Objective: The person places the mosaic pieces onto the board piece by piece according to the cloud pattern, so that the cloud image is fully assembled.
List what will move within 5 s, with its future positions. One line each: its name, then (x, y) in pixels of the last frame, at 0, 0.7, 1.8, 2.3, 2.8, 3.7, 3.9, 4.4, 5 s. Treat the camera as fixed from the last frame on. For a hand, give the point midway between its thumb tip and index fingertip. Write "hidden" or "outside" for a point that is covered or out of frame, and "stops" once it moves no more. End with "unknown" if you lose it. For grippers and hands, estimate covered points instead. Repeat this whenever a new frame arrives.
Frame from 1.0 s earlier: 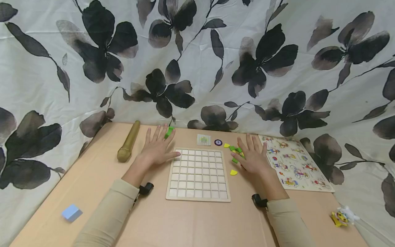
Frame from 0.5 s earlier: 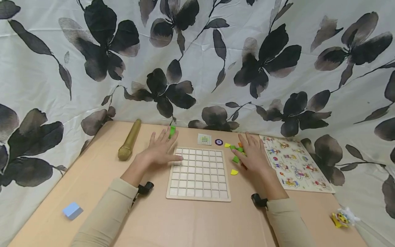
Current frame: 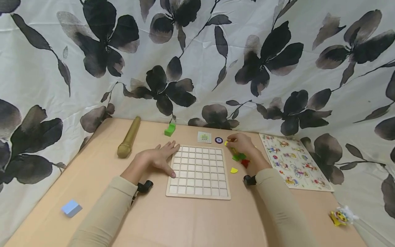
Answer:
yellow mosaic piece: (226, 143) (211, 143) (191, 156) stops
orange square mosaic piece: hidden hidden (241, 143) hidden hidden (242, 143) (240, 137) (212, 136) (199, 153)
right hand: (226, 141) (211, 144) (193, 157) (227, 131) (241, 139) (241, 141) (238, 136) (212, 136) (198, 154)

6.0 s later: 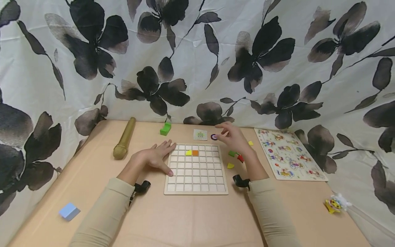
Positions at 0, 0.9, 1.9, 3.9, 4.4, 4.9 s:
yellow mosaic piece: (251, 143) (249, 143) (237, 135) (201, 154) stops
right hand: (214, 132) (248, 142) (237, 135) (200, 154) (217, 143) (228, 168)

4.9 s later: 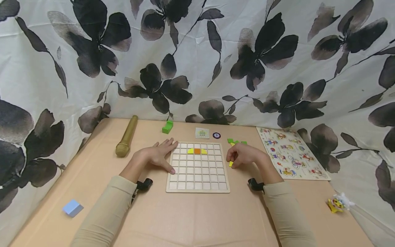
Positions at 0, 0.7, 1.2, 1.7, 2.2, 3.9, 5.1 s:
yellow mosaic piece: (231, 163) (226, 159) (199, 150) (183, 154) stops
green square mosaic piece: (230, 141) (230, 141) (230, 141) (230, 141) (230, 141) (230, 139) (213, 133)
right hand: (230, 166) (225, 160) (199, 150) (182, 155) (181, 160) (227, 140) (212, 132)

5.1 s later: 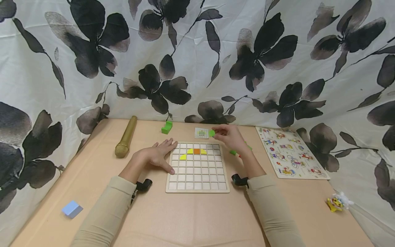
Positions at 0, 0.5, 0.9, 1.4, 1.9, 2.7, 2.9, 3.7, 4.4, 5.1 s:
green square mosaic piece: (212, 133) (191, 147) (190, 156) stops
green square mosaic piece: (237, 143) (237, 143) (237, 143) (237, 143) (237, 143) (237, 143) (236, 143) (236, 142) (216, 135) (197, 156)
right hand: (212, 133) (191, 148) (189, 157) (189, 158) (203, 139) (233, 137) (234, 140) (234, 142) (215, 136) (196, 157)

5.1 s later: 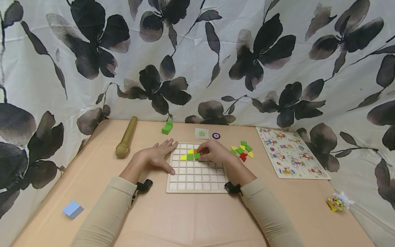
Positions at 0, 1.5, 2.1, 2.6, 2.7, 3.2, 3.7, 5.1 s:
green square mosaic piece: (244, 143) (244, 143) (244, 143) (244, 143) (244, 143) (243, 143) (242, 140) (205, 157)
right hand: (196, 157) (195, 160) (206, 144) (237, 134) (239, 135) (241, 143) (241, 137) (205, 158)

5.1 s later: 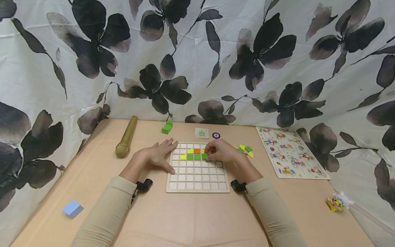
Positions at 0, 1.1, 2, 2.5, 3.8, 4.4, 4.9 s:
green square mosaic piece: (249, 149) hidden (248, 148) (248, 148) (222, 148) (228, 156) (228, 156)
yellow mosaic piece: (234, 147) (234, 147) (234, 147) (234, 147) hidden (233, 147) (223, 145)
right hand: (205, 158) (219, 138) (246, 145) (246, 149) (223, 148) (231, 147) (223, 147)

